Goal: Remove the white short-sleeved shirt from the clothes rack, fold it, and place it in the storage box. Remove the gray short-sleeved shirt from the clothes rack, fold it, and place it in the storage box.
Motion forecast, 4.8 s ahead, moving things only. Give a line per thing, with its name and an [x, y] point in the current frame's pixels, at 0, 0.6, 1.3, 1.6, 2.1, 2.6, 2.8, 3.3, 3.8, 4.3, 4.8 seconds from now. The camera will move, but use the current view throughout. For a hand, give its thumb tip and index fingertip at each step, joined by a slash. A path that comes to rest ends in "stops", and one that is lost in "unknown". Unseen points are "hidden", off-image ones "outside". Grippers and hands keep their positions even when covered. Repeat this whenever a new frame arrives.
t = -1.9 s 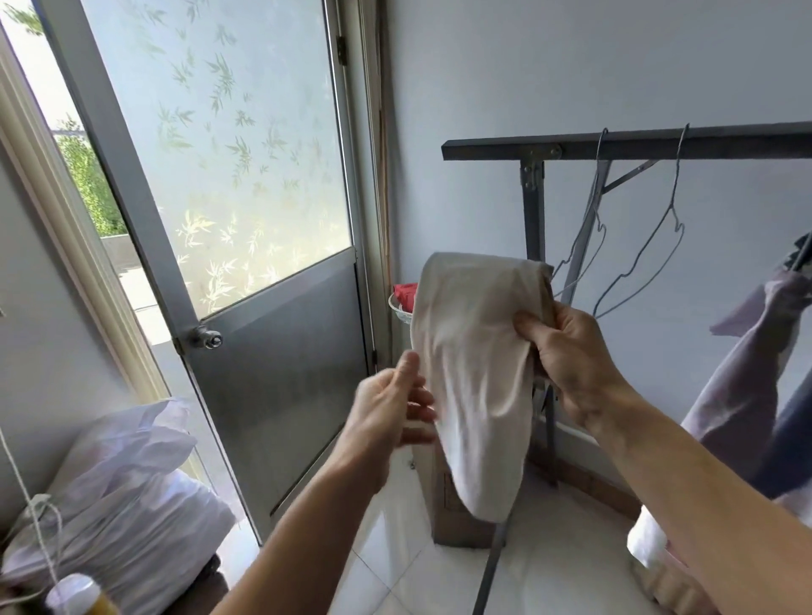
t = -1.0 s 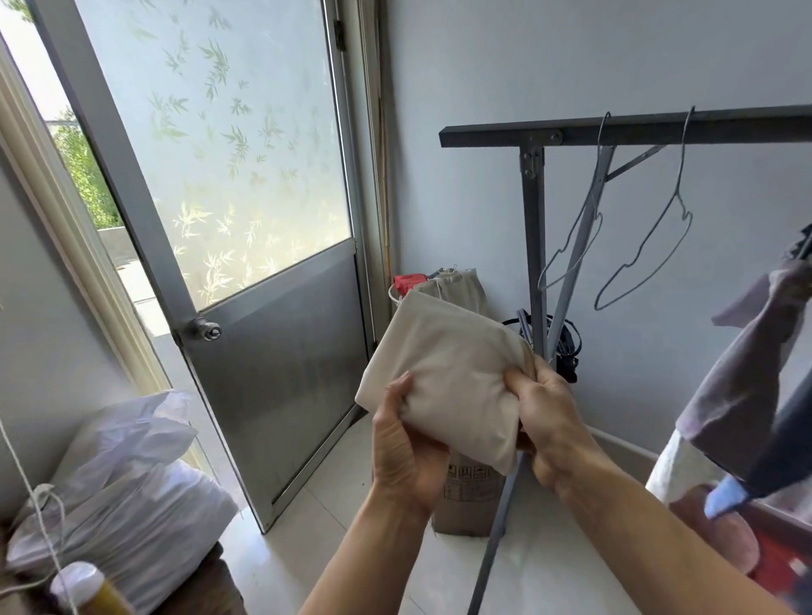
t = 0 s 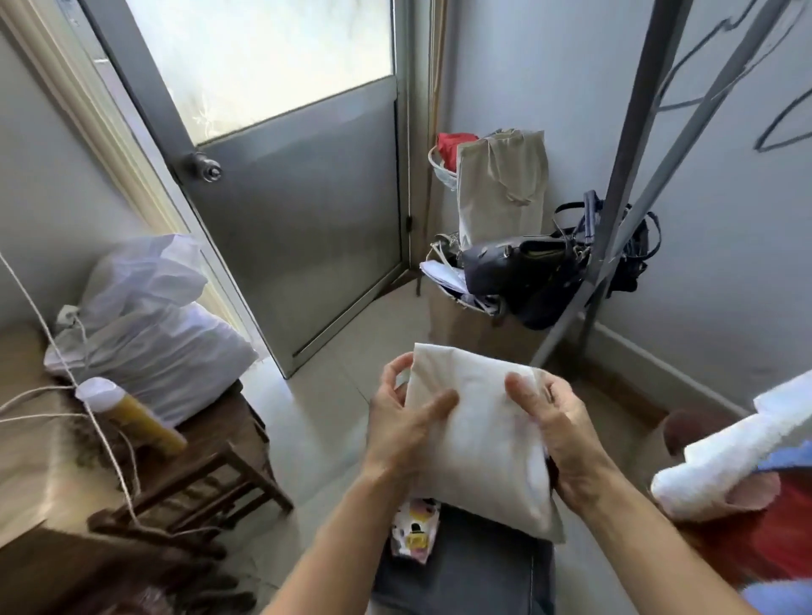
white short-sleeved shirt: [480, 437] [415, 436] [421, 485] [414, 491] [419, 510] [419, 510] [419, 510] hidden hidden hidden hidden
gray printed T-shirt with purple sleeves: [736, 450] [736, 450] [736, 450] [736, 450] [736, 450] [736, 450] [736, 450] [736, 450] [736, 450] outside outside
left hand: [462, 392]/[425, 356] [412, 449]/[408, 442] [405, 514]/[408, 501] [401, 519]/[402, 505] [419, 498]/[419, 490] [431, 436]/[437, 427] [446, 393]/[456, 387] [522, 285]/[539, 282] [802, 197]/outside outside outside
right hand: [500, 375]/[514, 370] [466, 471]/[472, 460] [444, 517]/[451, 509] [433, 512]/[440, 510] [439, 500]/[434, 498] [447, 431]/[440, 431] [465, 389]/[455, 388] [543, 283]/[524, 282] unknown

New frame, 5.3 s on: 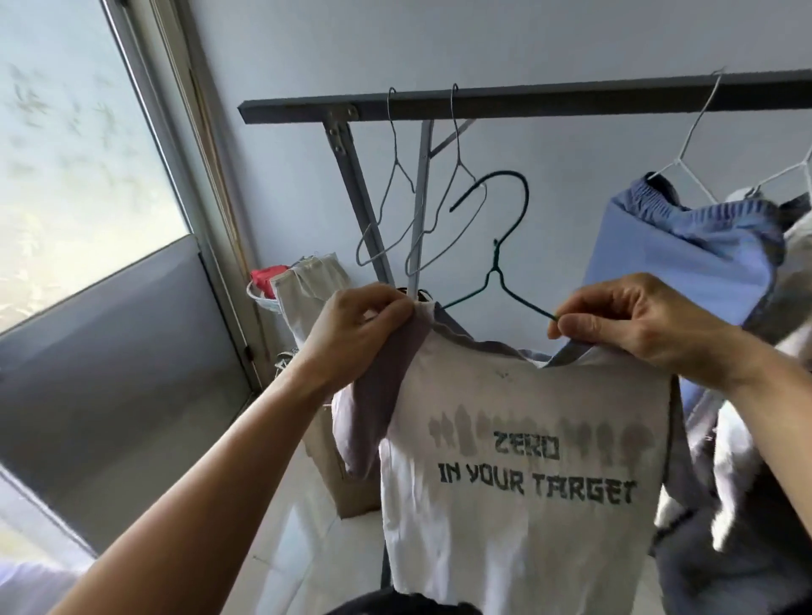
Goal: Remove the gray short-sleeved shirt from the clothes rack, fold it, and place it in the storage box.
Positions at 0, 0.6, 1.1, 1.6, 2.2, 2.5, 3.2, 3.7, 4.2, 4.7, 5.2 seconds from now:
gray printed T-shirt with purple sleeves: [514, 450] [374, 424] [346, 465] [388, 440] [380, 422] [361, 432] [335, 438] [320, 452] [308, 437] [308, 447] [331, 451]
dark green wire hanger: [496, 281] [334, 297] [395, 335] [567, 193] [514, 189] [492, 195] stops
left hand: [410, 299]/[420, 315] [288, 302]/[296, 321] [317, 335]/[323, 358] [376, 293]/[374, 319] [367, 266]/[368, 287] [367, 278]/[368, 295] [327, 291]/[331, 306] [326, 311]/[328, 318] [270, 303]/[275, 310] [195, 305]/[210, 318] [222, 312]/[230, 327]
right hand: [559, 324]/[545, 332] [483, 352]/[497, 353] [493, 320]/[499, 347] [679, 198]/[666, 230] [554, 232]/[555, 217] [466, 255]/[469, 241] [358, 314]/[339, 315] [327, 307]/[326, 313] [377, 368]/[379, 369] [377, 308]/[379, 343] [398, 304]/[408, 322]

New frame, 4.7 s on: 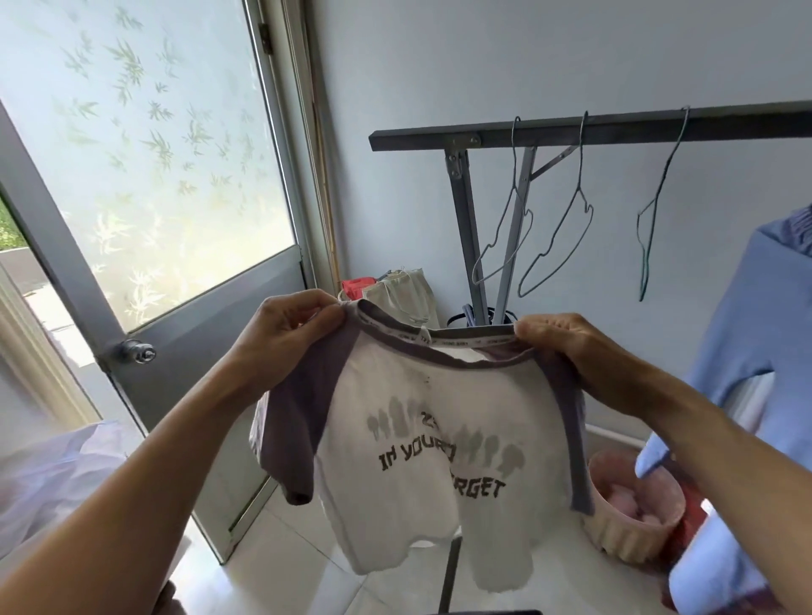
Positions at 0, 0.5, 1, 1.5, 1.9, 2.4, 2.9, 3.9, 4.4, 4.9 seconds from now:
gray printed T-shirt with purple sleeves: [431, 450] [450, 458] [455, 482] [474, 483] [451, 454] [416, 444] [426, 410] [441, 429] [454, 444] [459, 445]
left hand: [346, 309]/[357, 321] [363, 317]/[366, 331] [437, 337]/[438, 362] [424, 312]/[484, 358] [476, 363]/[465, 324] [453, 312]/[441, 320] [422, 283]/[410, 299] [393, 234]/[412, 258] [427, 392]/[448, 398] [422, 379]/[401, 330]
right hand: [505, 327]/[504, 360] [521, 325]/[530, 343] [467, 329]/[477, 359] [429, 352]/[445, 351] [449, 346]/[436, 347] [492, 391]/[490, 395] [515, 336]/[516, 344] [445, 396]/[448, 392] [450, 387]/[441, 358] [457, 384]/[449, 363]

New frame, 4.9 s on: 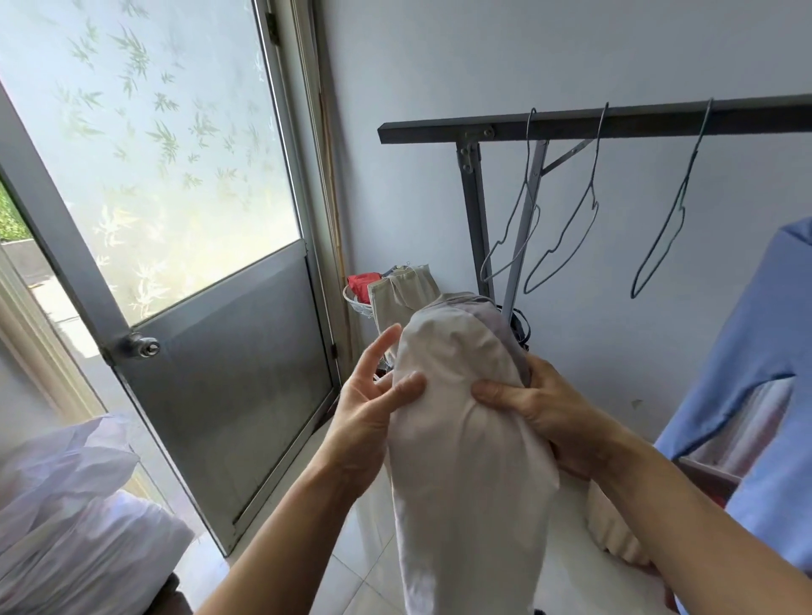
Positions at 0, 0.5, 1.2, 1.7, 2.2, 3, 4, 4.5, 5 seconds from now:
gray printed T-shirt with purple sleeves: [469, 450] [459, 453] [448, 444] [437, 466] [456, 432] [476, 401] [438, 401] [464, 433] [473, 494]
left hand: [433, 382]/[410, 330] [437, 381]/[441, 345] [427, 372]/[419, 373] [413, 329]/[411, 347] [431, 373]/[424, 379] [413, 368]/[427, 397] [402, 377]/[426, 373] [424, 422]/[435, 414] [427, 445]/[429, 453]
right hand: [468, 387]/[459, 365] [465, 381]/[478, 324] [466, 392]/[475, 379] [464, 404]/[462, 400] [516, 332]/[471, 341] [495, 356]/[486, 354] [504, 390]/[482, 387] [494, 397]/[481, 385] [484, 451]/[474, 450]

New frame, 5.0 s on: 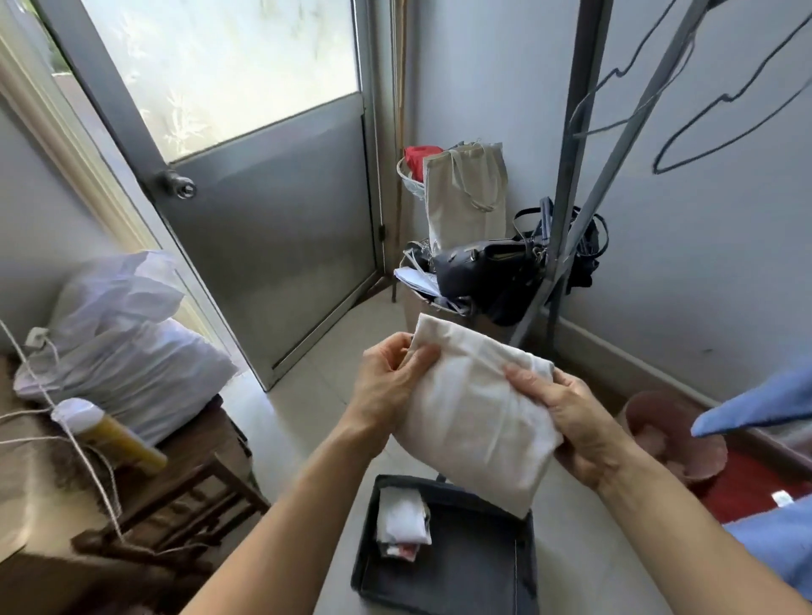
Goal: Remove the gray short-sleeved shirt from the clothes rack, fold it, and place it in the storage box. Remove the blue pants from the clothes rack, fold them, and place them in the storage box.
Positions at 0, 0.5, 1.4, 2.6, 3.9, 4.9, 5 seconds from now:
gray printed T-shirt with purple sleeves: [480, 412] [417, 432] [407, 520] [405, 502] hidden hidden hidden
blue pants: [777, 526] [777, 526] [777, 526] [777, 526] [777, 526] outside outside
left hand: [441, 346]/[442, 356] [402, 412]/[411, 419] [387, 514]/[393, 507] [407, 474]/[409, 469] [806, 362]/outside outside outside
right hand: [506, 369]/[497, 364] [434, 433]/[429, 423] [421, 520]/[421, 511] [424, 472]/[420, 477] outside unknown

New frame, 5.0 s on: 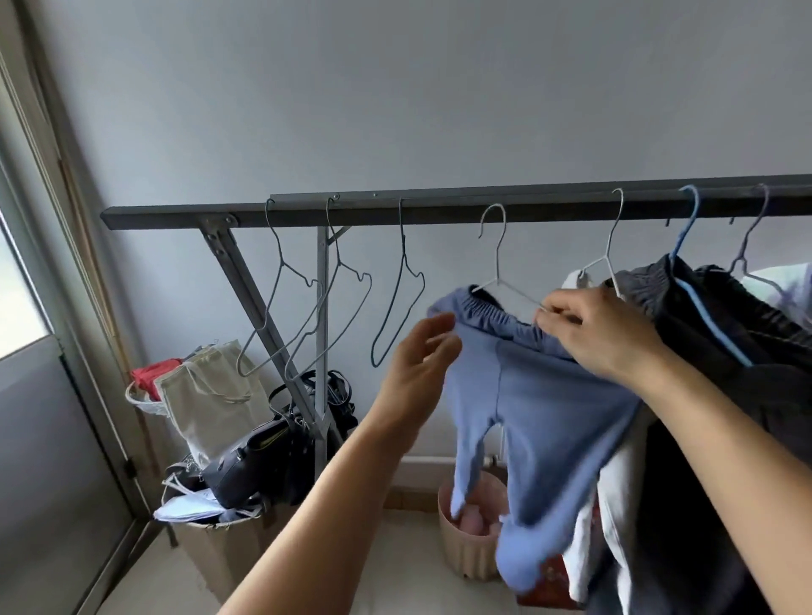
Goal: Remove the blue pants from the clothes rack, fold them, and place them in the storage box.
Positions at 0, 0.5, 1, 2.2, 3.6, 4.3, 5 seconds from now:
blue pants: [533, 412] [498, 484] [421, 465] [399, 509] [354, 502] [302, 550] [281, 572]
white wire hanger: [499, 289] [492, 344] [416, 357] [405, 385] [460, 272] [456, 306] [456, 306]
left hand: [454, 341]/[459, 318] [412, 348]/[426, 356] [356, 331]/[363, 338] [346, 369]/[354, 379] [335, 375]/[334, 373] [216, 431]/[214, 418] [181, 473]/[194, 468]
right hand: [535, 310]/[557, 333] [528, 368]/[524, 373] [487, 384]/[521, 404] [441, 387]/[441, 389] [462, 303]/[463, 298] [378, 431]/[398, 433] [365, 418]/[341, 419]

